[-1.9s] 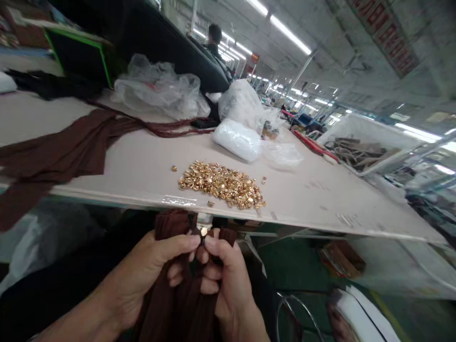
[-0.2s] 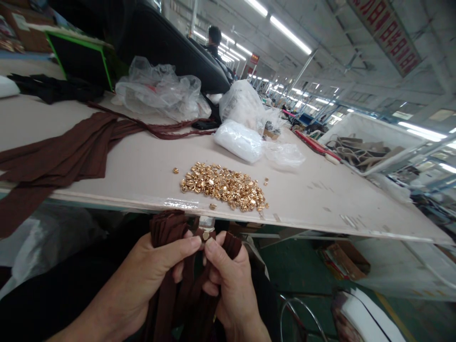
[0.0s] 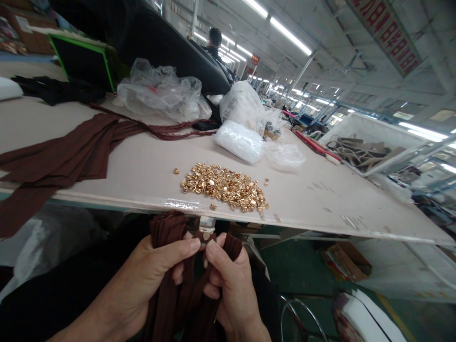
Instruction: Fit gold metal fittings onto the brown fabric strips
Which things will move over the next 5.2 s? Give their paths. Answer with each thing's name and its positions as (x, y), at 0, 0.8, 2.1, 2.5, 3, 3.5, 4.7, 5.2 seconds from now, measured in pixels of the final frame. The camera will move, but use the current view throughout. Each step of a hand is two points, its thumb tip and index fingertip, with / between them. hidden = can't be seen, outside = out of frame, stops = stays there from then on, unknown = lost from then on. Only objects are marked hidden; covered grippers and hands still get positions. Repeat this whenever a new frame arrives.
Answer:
bunch of brown fabric strips: (167, 258) (167, 262) (176, 263) (176, 257) (170, 257) (169, 260) (178, 273) (178, 275)
bunch of brown strips with gold fittings: (232, 248) (232, 248) (230, 211) (227, 221) (227, 211) (229, 276) (232, 278) (230, 284)
gold metal fitting: hidden hidden hidden hidden hidden (199, 252) (206, 234) (206, 234)
left hand: (204, 240)/(182, 262) (205, 239)/(180, 265) (213, 233)/(197, 247) (215, 244)/(199, 260) (206, 252)/(199, 261) (203, 262)/(198, 270) (202, 304)/(196, 299) (203, 307)/(199, 298)
right hand: (209, 241)/(213, 258) (211, 240)/(214, 258) (214, 198)/(217, 209) (204, 212)/(208, 225) (211, 204)/(215, 205) (204, 253)/(202, 263) (190, 282)/(199, 273) (185, 285)/(194, 292)

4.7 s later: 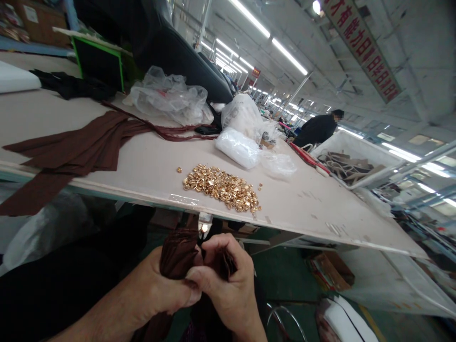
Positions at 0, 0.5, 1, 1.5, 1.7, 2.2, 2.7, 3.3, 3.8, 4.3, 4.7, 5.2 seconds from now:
bunch of brown fabric strips: (177, 261) (178, 263) (177, 263) (167, 258) (166, 260) (168, 264) (172, 252) (174, 247) (170, 242) (172, 241) (176, 243) (175, 245)
bunch of brown strips with gold fittings: (227, 265) (224, 271) (224, 272) (226, 263) (223, 280) (230, 257) (228, 238) (227, 234) (227, 234) (222, 224) (225, 210) (249, 219)
left hand: (198, 289)/(192, 285) (199, 291)/(195, 284) (200, 292)/(192, 284) (202, 251)/(190, 257) (201, 246)/(181, 271) (200, 243)/(178, 270) (205, 235)/(187, 252) (207, 233)/(193, 249) (206, 227)/(189, 244) (205, 216)/(181, 252) (213, 225)/(198, 241) (211, 244)/(196, 255)
right hand: (189, 268)/(198, 259) (185, 269)/(193, 276) (186, 270)/(193, 276) (196, 261)/(195, 262) (199, 265)/(194, 268) (204, 252)/(206, 260) (207, 237)/(214, 247) (207, 232)/(209, 246) (213, 224)/(215, 243) (213, 212)/(214, 226) (207, 200)/(205, 198) (235, 207)/(233, 208)

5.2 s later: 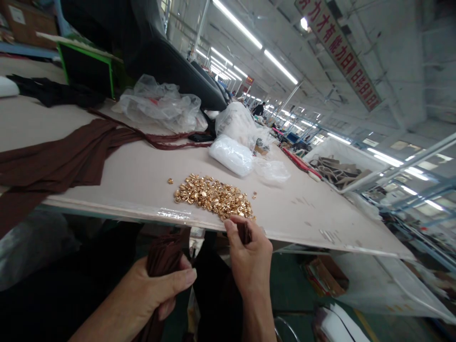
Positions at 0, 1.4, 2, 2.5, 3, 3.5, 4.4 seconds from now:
bunch of brown fabric strips: (164, 266) (159, 280) (157, 283) (149, 284) (152, 285) (155, 278) (163, 268)
bunch of brown strips with gold fittings: (244, 233) (211, 253) (224, 274) (213, 300) (218, 278) (222, 259) (220, 252)
left hand: (203, 263)/(187, 275) (187, 296)/(189, 280) (195, 270)/(185, 275) (188, 263)/(175, 279) (190, 267)/(173, 289) (194, 256)/(171, 283) (201, 252)/(178, 279)
right hand: (229, 220)/(227, 221) (194, 241)/(190, 250) (189, 277)/(195, 281) (191, 282)/(183, 287) (189, 275)/(195, 271) (198, 259)/(205, 269) (198, 253)/(202, 265)

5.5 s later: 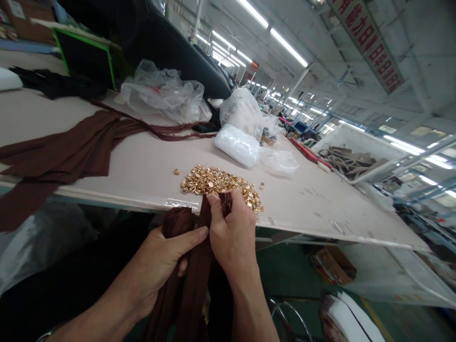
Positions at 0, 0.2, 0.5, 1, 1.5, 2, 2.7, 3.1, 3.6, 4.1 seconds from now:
bunch of brown fabric strips: (175, 252) (176, 251) (174, 250) (171, 251) (165, 263) (161, 261) (162, 264) (171, 269) (159, 266) (166, 274)
bunch of brown strips with gold fittings: (226, 204) (225, 223) (249, 220) (223, 204) (216, 285) (224, 272) (224, 247) (220, 267) (232, 263) (231, 271)
left hand: (213, 225)/(193, 248) (214, 240)/(198, 255) (213, 250)/(196, 266) (204, 244)/(191, 264) (198, 250)/(191, 266) (194, 243)/(191, 252) (194, 263)/(189, 259) (207, 295)/(201, 281) (198, 255)/(187, 258) (199, 254)/(177, 282)
right hand: (214, 196)/(220, 210) (207, 213)/(210, 226) (223, 210)/(227, 216) (216, 200)/(217, 207) (198, 266)/(186, 259) (208, 252)/(199, 247) (201, 234)/(197, 235) (176, 277)/(189, 269) (197, 262)/(199, 261) (198, 264)/(201, 263)

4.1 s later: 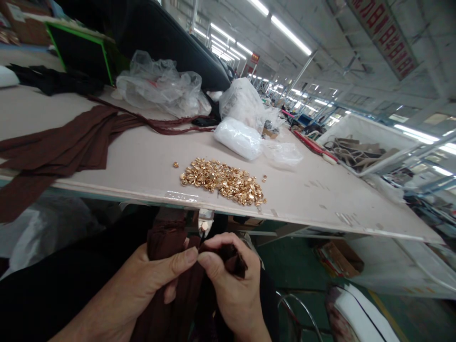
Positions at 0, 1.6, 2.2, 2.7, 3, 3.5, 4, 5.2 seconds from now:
bunch of brown fabric strips: (166, 264) hidden (167, 245) (166, 246) (166, 247) (170, 247) (166, 249) (180, 243)
bunch of brown strips with gold fittings: (232, 261) (229, 233) (231, 233) (231, 235) (231, 234) (232, 228) (221, 220) (238, 227)
right hand: (198, 254)/(201, 254) (209, 227)/(208, 245) (204, 230)/(214, 242) (207, 234)/(216, 245) (206, 233)/(213, 246) (208, 222)/(214, 236) (209, 218)/(208, 225) (213, 219)/(215, 233)

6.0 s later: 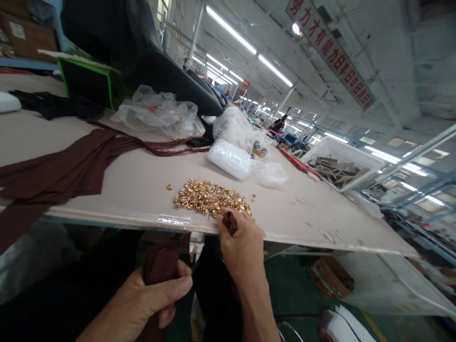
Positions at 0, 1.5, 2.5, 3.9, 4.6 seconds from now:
bunch of brown fabric strips: (160, 274) (154, 283) (171, 285) (153, 290) (159, 292)
bunch of brown strips with gold fittings: (229, 223) (223, 285) (222, 277) (235, 270) (227, 280)
gold metal fitting: hidden (189, 276) (196, 250) stops
left hand: (198, 269)/(188, 275) (190, 265)/(185, 275) (209, 294)/(197, 291) (194, 274)/(185, 276) (193, 271)/(177, 295)
right hand: (223, 219)/(220, 215) (192, 277)/(189, 280) (182, 279)/(190, 271) (207, 266)/(206, 273) (195, 275)/(196, 275)

